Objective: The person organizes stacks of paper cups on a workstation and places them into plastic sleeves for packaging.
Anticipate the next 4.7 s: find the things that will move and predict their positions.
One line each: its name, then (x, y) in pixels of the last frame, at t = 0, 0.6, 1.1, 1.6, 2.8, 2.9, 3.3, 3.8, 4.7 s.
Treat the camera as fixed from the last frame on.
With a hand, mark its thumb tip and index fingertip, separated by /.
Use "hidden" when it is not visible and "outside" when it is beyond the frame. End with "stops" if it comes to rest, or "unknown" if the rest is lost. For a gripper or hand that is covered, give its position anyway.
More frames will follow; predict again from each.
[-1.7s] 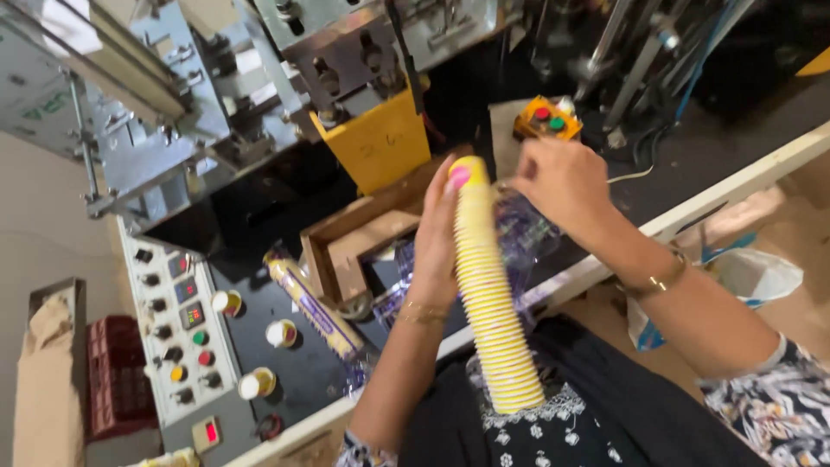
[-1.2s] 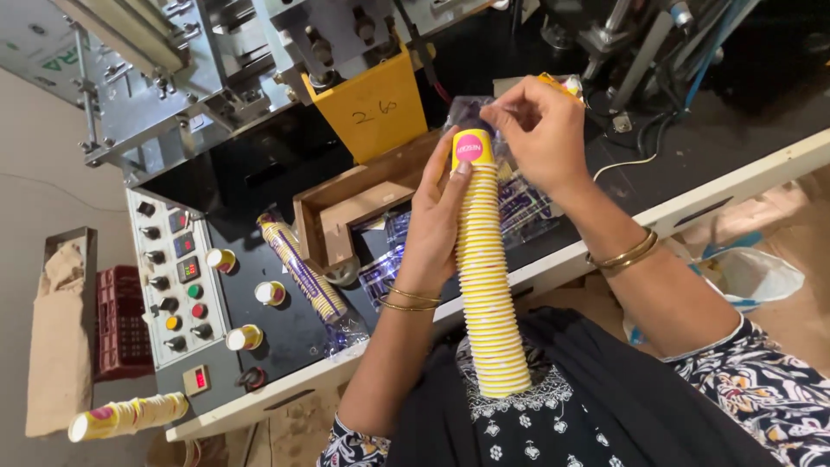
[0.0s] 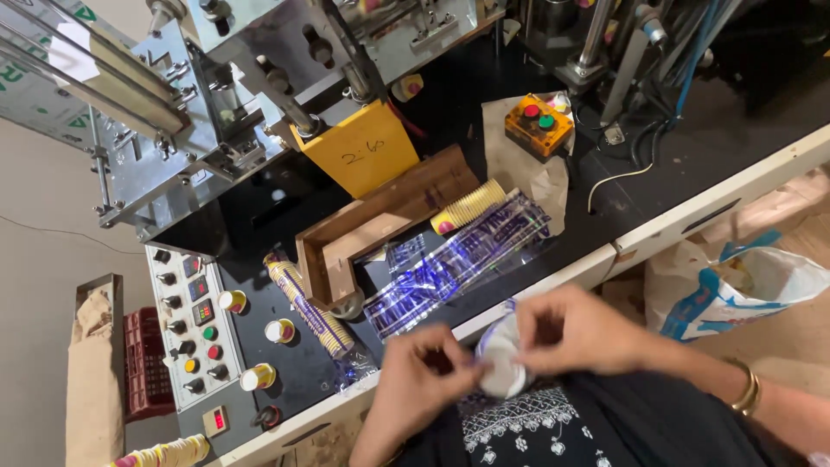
long stack of yellow paper cups: (502, 361) (503, 317) (487, 315) (461, 329) (493, 293) (488, 291) (477, 291) (464, 301) outside
clear purple-printed plastic sleeve: (498, 345) (498, 313) (479, 310) (459, 321) (493, 279) (488, 277) (478, 282) (453, 292) outside
left hand: (489, 378)/(466, 378) (474, 286)/(446, 309) (421, 313)/(445, 264) (435, 293)/(455, 317) (472, 270)/(472, 254) (462, 277)/(471, 259) (472, 284)/(470, 279) (421, 282)/(420, 283) outside
right hand: (524, 373)/(532, 361) (527, 274)/(516, 268) (543, 271)/(522, 271) (506, 357)/(491, 351) (493, 291)/(498, 270) (492, 291)/(494, 269) (491, 294)/(504, 272) (492, 302)/(509, 303) (465, 235)/(457, 238)

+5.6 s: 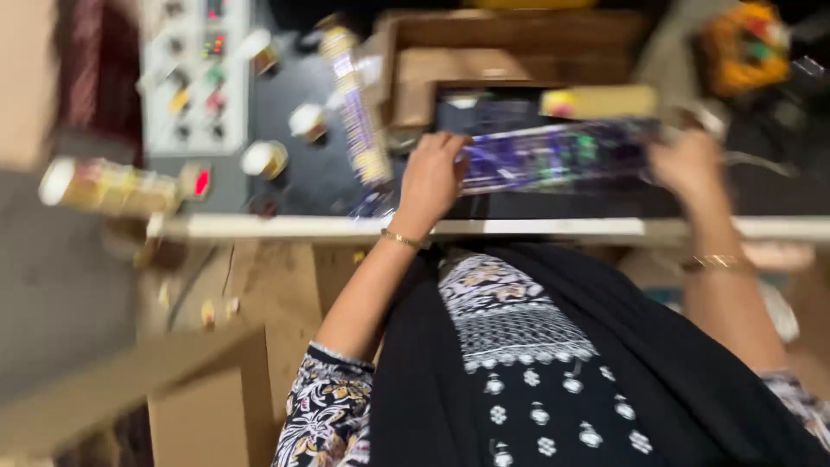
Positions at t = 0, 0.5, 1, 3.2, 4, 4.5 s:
medium stack of yellow paper cups: (598, 102) (599, 96) (475, 71) (636, 23) (433, 62) (442, 59)
second medium stack of yellow paper cups: hidden hidden hidden outside (531, 68) (532, 64)
pile of purple-printed plastic sleeves: (551, 154) (537, 175) stops
left hand: (466, 165)/(470, 145) (551, 112)/(572, 86) (398, 91)/(395, 62) outside (479, 78)/(491, 56) (542, 97)/(551, 53)
right hand: (644, 138)/(667, 129) (624, 99)/(624, 106) (502, 98)/(517, 84) outside (566, 81)/(565, 77) (547, 91)/(552, 86)

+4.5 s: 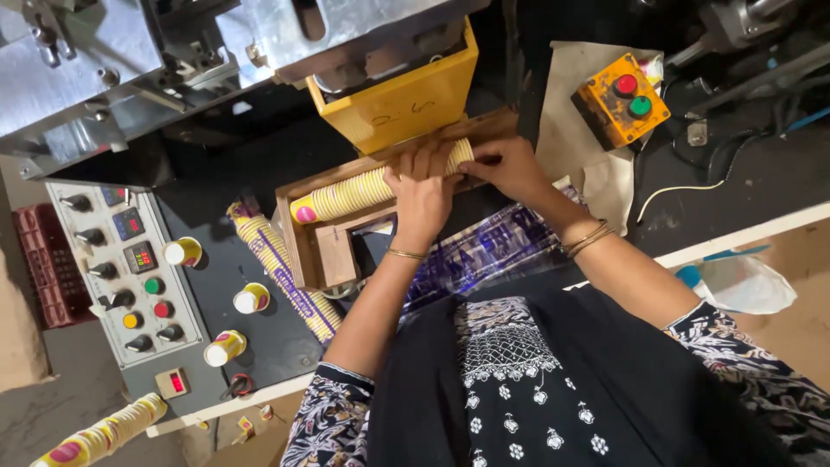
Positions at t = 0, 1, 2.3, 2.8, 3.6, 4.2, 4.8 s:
clear purple-printed plastic sleeve: hidden (470, 254) (466, 369) (567, 408) (614, 406) (620, 437) (642, 450)
left hand: (459, 180)/(449, 143) (411, 299)/(387, 275) (378, 327)/(392, 337) (488, 368)/(492, 370) (601, 411)/(556, 418) (618, 436)/(619, 431) (638, 438)/(643, 437)
right hand: (463, 168)/(467, 157) (440, 267)/(455, 261) (543, 380)/(537, 363) (631, 415)/(629, 394) (646, 429)/(651, 413) (635, 415)/(637, 404) (651, 420)/(655, 421)

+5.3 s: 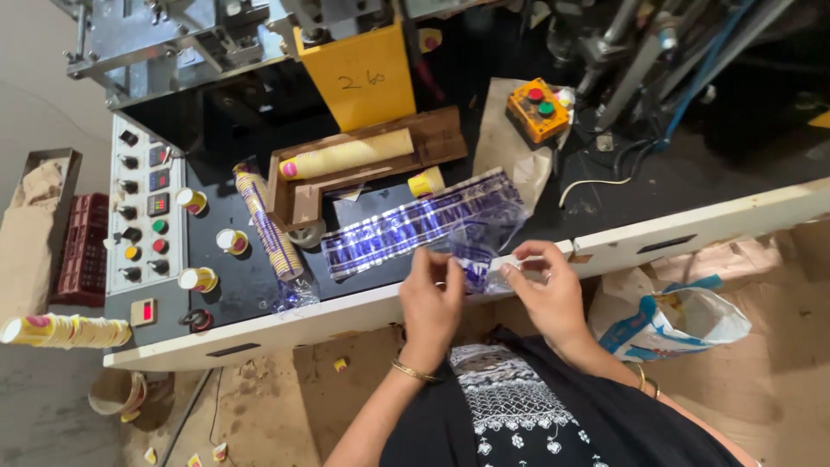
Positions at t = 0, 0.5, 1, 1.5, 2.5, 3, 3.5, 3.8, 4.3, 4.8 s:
medium stack of yellow paper cups: (328, 160) (328, 160) (319, 158) (340, 185) (334, 223) (396, 273) (449, 291) (413, 295) (404, 300) (436, 285)
second medium stack of yellow paper cups: (384, 145) (384, 145) (378, 145) (394, 169) (371, 298) (435, 361) (471, 393) (443, 394) (422, 395) (429, 376)
clear purple-printed plastic sleeve: (481, 259) (475, 252) (451, 198) (423, 208) (494, 256) (603, 207) (483, 198) (431, 218) (351, 208) (432, 299)
left hand: (452, 258)/(444, 260) (453, 261)/(452, 232) (299, 180)/(287, 158) (294, 187)/(296, 180) (350, 160)/(358, 113) (393, 187)/(403, 154) (437, 219)/(438, 180) (394, 226)/(391, 183) (364, 238)/(367, 230) (394, 404)/(375, 399)
right hand: (504, 274)/(510, 261) (496, 262)/(492, 246) (458, 154)/(454, 152) (414, 177)/(414, 182) (570, 205)/(572, 207) (619, 172)/(623, 151) (447, 155)/(441, 155) (403, 203)/(388, 192) (422, 238)/(409, 238) (457, 399)/(458, 389)

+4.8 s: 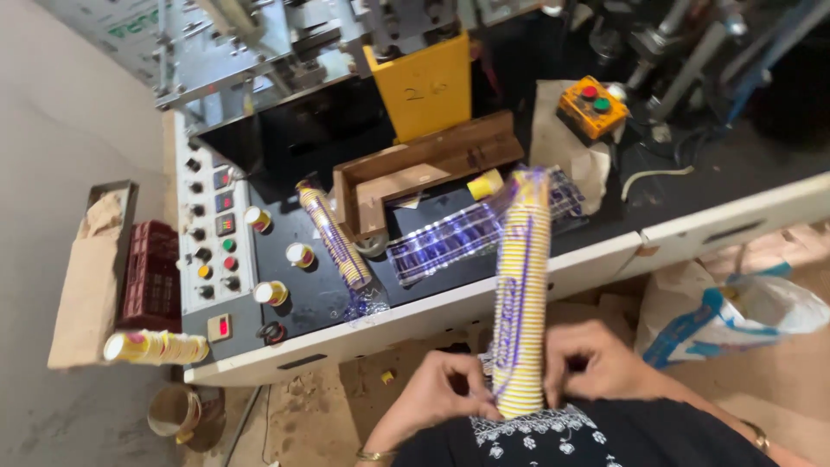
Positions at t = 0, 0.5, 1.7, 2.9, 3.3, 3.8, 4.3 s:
medium stack of yellow paper cups: (523, 279) (512, 291) (502, 305) (663, 309) (613, 318) (514, 337) (408, 392)
clear purple-printed plastic sleeve: (521, 292) (512, 282) (499, 290) (664, 297) (612, 309) (514, 325) (410, 392)
left hand: (494, 394)/(475, 390) (508, 261)/(498, 255) (478, 284)/(475, 306) (657, 295)/(669, 281) (599, 310)/(597, 313) (510, 324)/(507, 317) (447, 418)/(408, 379)
right hand: (553, 389)/(555, 380) (525, 263)/(538, 263) (564, 317)/(563, 311) (665, 312)/(672, 294) (634, 337)/(650, 313) (528, 341)/(536, 331) (438, 398)/(449, 393)

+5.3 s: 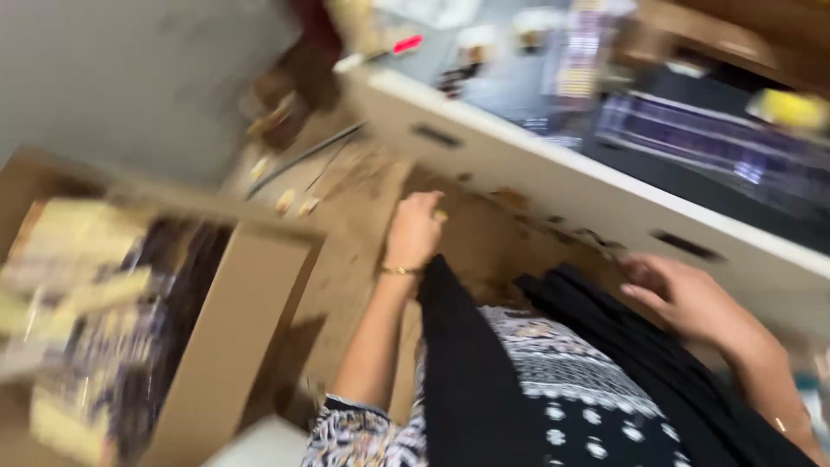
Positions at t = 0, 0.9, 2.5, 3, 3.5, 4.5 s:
short stack of a few yellow cups: (791, 110) (645, 64) (564, 61) (564, 61) (564, 61) hidden
left hand: (440, 219)/(435, 202) (630, 93)/(655, 73) (702, 161)/(708, 159) (745, 169)/(776, 153) outside outside
right hand: (624, 291)/(626, 262) (744, 330)/(753, 302) unknown

